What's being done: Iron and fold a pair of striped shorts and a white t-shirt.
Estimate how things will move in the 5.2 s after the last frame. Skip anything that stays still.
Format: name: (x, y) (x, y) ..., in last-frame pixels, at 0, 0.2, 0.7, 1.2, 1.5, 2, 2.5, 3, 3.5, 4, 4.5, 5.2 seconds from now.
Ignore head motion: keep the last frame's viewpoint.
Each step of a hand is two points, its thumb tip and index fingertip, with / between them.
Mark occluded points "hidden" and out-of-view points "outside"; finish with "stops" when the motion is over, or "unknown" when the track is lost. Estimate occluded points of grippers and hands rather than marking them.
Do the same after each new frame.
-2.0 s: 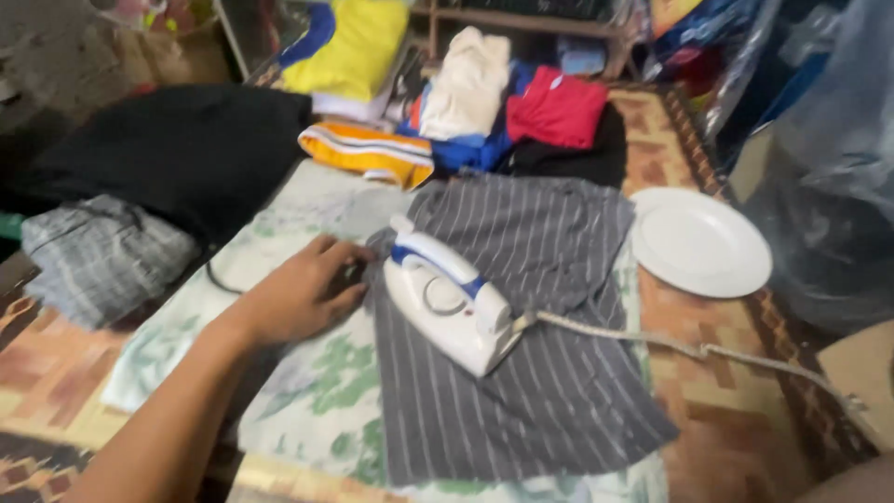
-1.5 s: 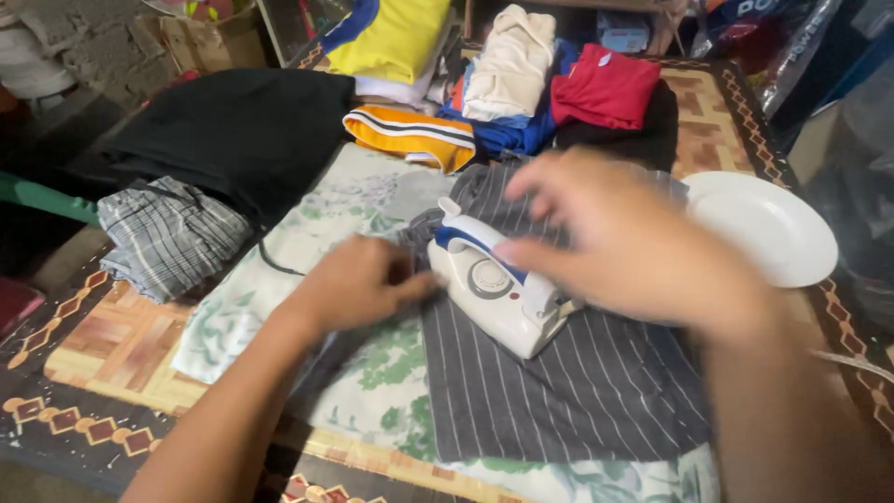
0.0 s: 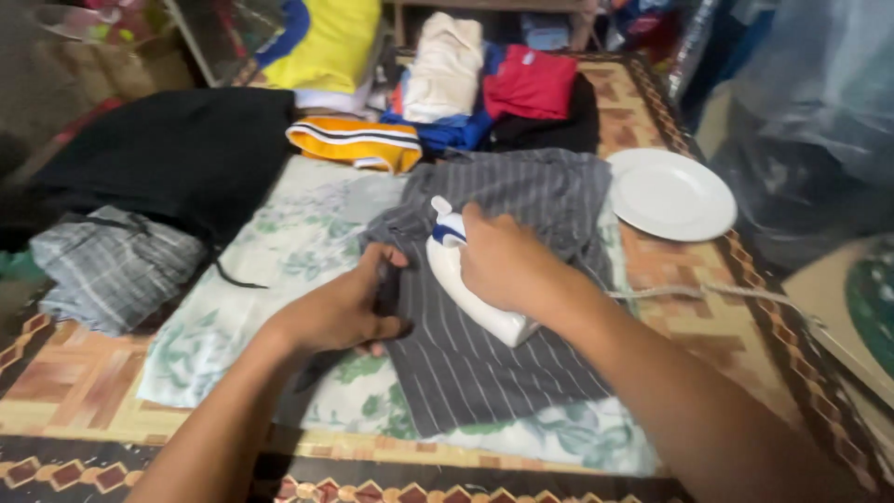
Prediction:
white and blue clothes iron: (475, 279) (549, 329) (547, 278) (606, 369) (553, 322) (523, 307) (527, 373) (499, 387) (496, 387) (575, 381) (545, 291) (673, 186)
dark gray pinstriped shorts: (496, 286) (496, 286) (496, 286) (496, 286) (496, 286) (496, 286) (496, 286) (496, 286) (496, 286) (496, 286) (496, 286) (498, 250)
left hand: (406, 330)/(404, 276) (402, 334)/(419, 276) (396, 337)/(399, 258) (400, 335)/(397, 260) (400, 333)/(391, 262) (402, 307)/(389, 260) (403, 304)/(388, 254) (403, 307)/(387, 249) (404, 310)/(388, 252) (402, 311)/(387, 251) (408, 309)/(394, 245) (451, 405)/(456, 388)
right hand: (474, 252)/(480, 223) (542, 313)/(549, 278) (546, 252)/(561, 222) (600, 340)/(616, 312) (546, 299)/(551, 274) (498, 292)/(502, 273) (527, 377)/(499, 347) (505, 393)/(469, 365) (493, 395)/(472, 347) (582, 369)/(594, 345) (545, 253)/(561, 223) (684, 160)/(696, 137)

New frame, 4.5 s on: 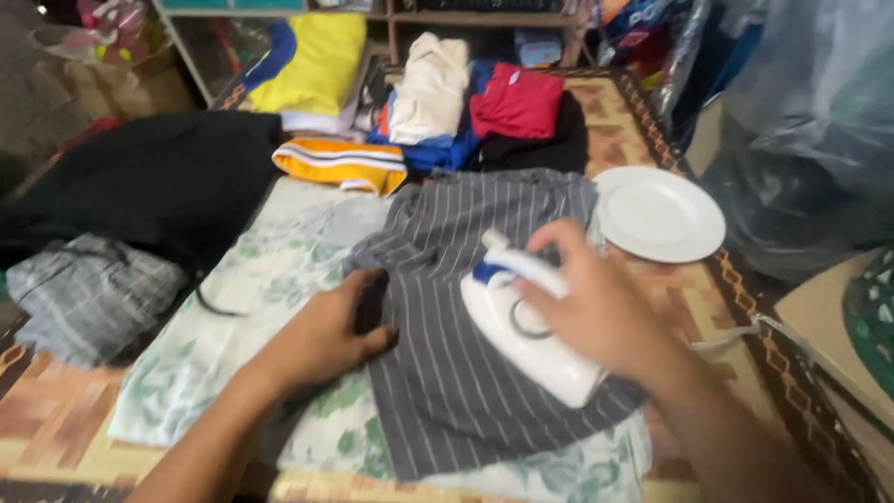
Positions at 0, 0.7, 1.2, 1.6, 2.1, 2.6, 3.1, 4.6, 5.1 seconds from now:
white and blue clothes iron: (534, 321) (668, 206) (684, 216) stops
dark gray pinstriped shorts: (482, 307) (483, 281) (477, 283) (480, 284) (497, 365) (499, 382) (499, 389) (482, 382) (499, 384)
left hand: (393, 339)/(380, 272) (433, 444)/(440, 425) (426, 421)/(434, 389) (442, 429)/(445, 389) (418, 465)/(426, 453) (381, 376)/(351, 367) (396, 344)/(370, 347) (451, 220)/(439, 210) (434, 258)/(408, 224)
right hand: (531, 283)/(548, 251) (678, 180)/(690, 157) (600, 361)/(589, 300) (617, 410)/(608, 389) (625, 358)/(628, 343) (598, 305)/(623, 287) (591, 297)/(619, 272) (615, 268)/(634, 252) (595, 306)/(641, 258)

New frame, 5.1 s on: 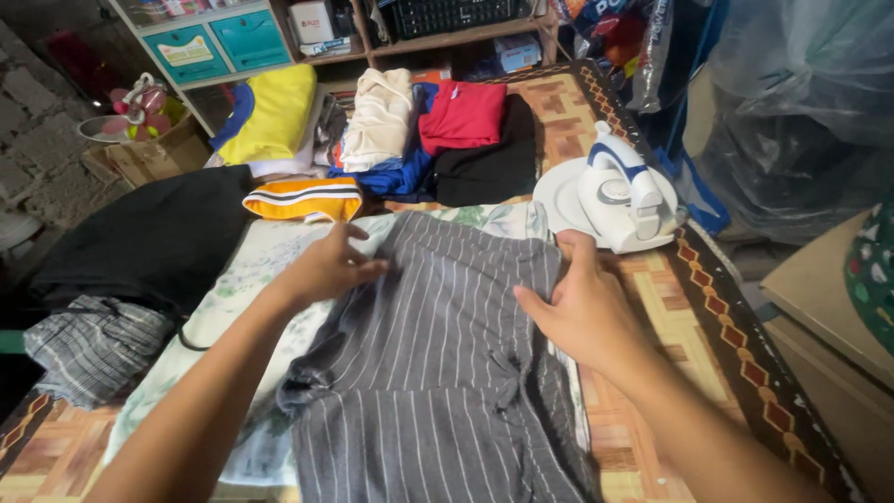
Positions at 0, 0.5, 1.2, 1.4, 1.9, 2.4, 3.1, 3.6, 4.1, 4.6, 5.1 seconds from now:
left hand: (384, 265)/(361, 237) (350, 289)/(336, 294) (330, 349)/(319, 348) (314, 319)/(310, 332) (310, 320)/(297, 321) (309, 347)/(301, 311) (421, 215)/(409, 201) (404, 199)/(396, 190) (513, 300)/(521, 249) (446, 263)/(433, 222) (448, 321)/(446, 272)
right hand: (523, 291)/(567, 237) (537, 301)/(561, 247) (514, 321)/(535, 240) (519, 316)/(534, 245) (525, 314)/(544, 241) (538, 269)/(542, 251) (533, 257)/(554, 241) (547, 246)/(558, 241) stops

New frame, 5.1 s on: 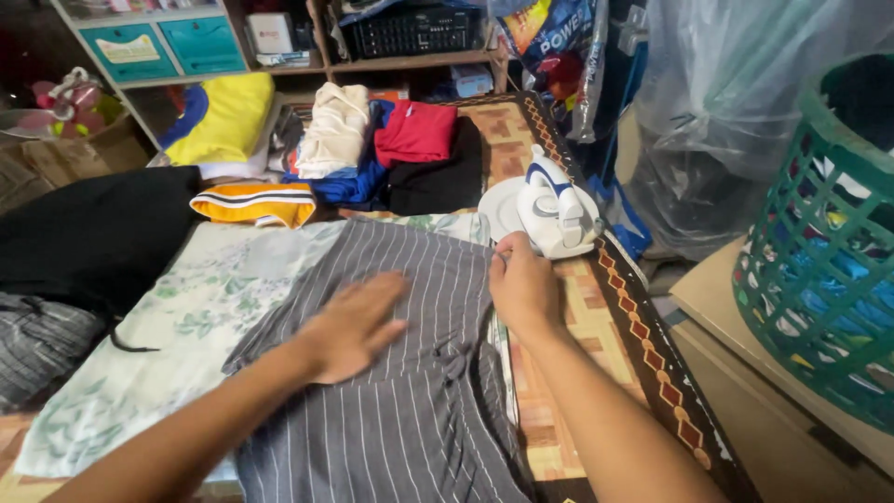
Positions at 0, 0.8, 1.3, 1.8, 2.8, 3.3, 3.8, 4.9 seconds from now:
white and blue clothes iron: (556, 207) (556, 207) (556, 207) (556, 207) (556, 207) (556, 207) (556, 207) (456, 235)
dark gray pinstriped shorts: (384, 370) (380, 346) (392, 352) (418, 347) stops
left hand: (399, 324)/(399, 279) (520, 322)/(532, 253) (384, 283)/(396, 247) (377, 333)/(415, 307) (373, 306)/(376, 296) (372, 300)/(361, 302) (346, 316)/(328, 314) (309, 268)/(310, 247)
right hand: (495, 256)/(504, 248) (492, 253)/(502, 245) (488, 252)/(505, 237) (427, 320)/(394, 265) (431, 297)/(460, 308) (432, 291)/(462, 301) (440, 293)/(464, 306) (453, 220)/(473, 208)

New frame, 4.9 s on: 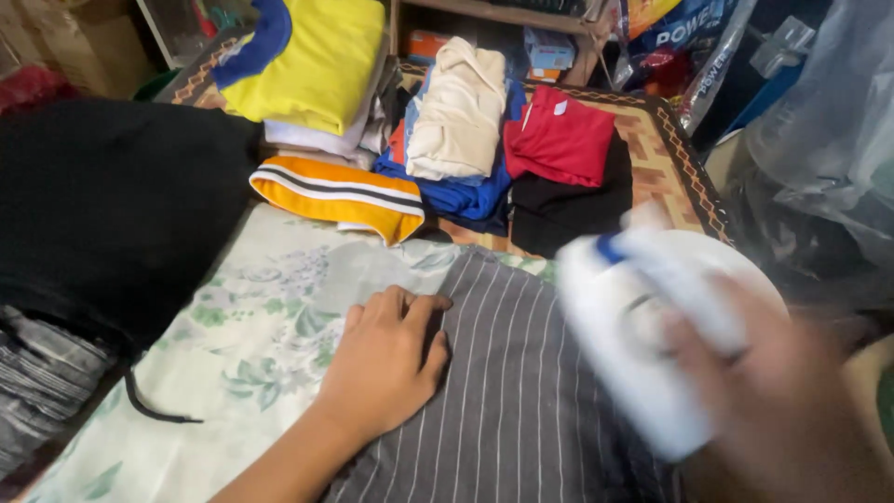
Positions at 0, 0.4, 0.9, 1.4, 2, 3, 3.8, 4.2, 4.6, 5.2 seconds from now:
white and blue clothes iron: (650, 335) (506, 344) (558, 424) (523, 322) (508, 475) (578, 404) (558, 403) (531, 375) (590, 399) (633, 387)
left hand: (444, 341)/(444, 305) (434, 341)/(435, 302) (434, 343)/(434, 301) (429, 340)/(432, 299) (427, 333)/(430, 301) (429, 341)/(435, 315) (425, 337)/(429, 311) stops
right hand: (671, 327)/(685, 305) (513, 333)/(531, 309) (557, 389)/(576, 375) (535, 304)/(557, 288) (511, 492)/(515, 464) (582, 377)/(608, 357) (575, 391)/(594, 373) (544, 356)/(570, 335) (613, 403)/(643, 372) (644, 343)/(657, 319)

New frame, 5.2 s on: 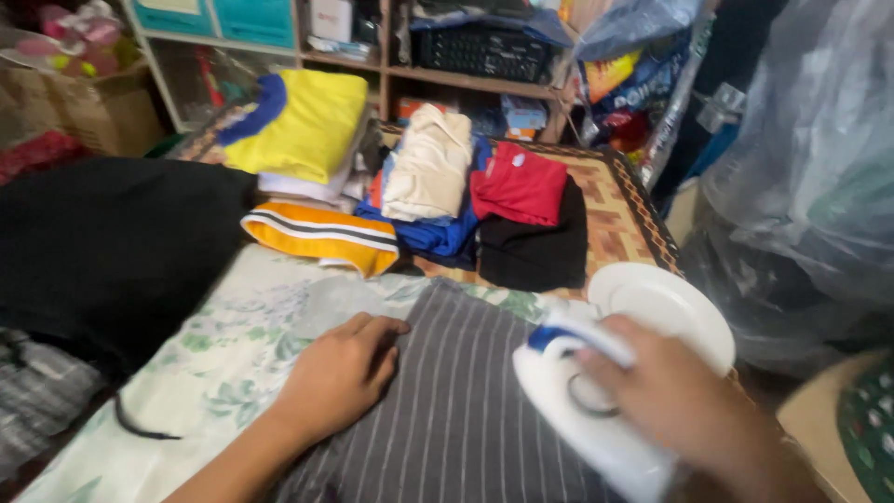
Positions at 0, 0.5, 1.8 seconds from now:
white and blue clothes iron: (590, 398) (695, 297) (686, 305)
right hand: (588, 351)/(602, 331) (705, 285)/(711, 255) unknown

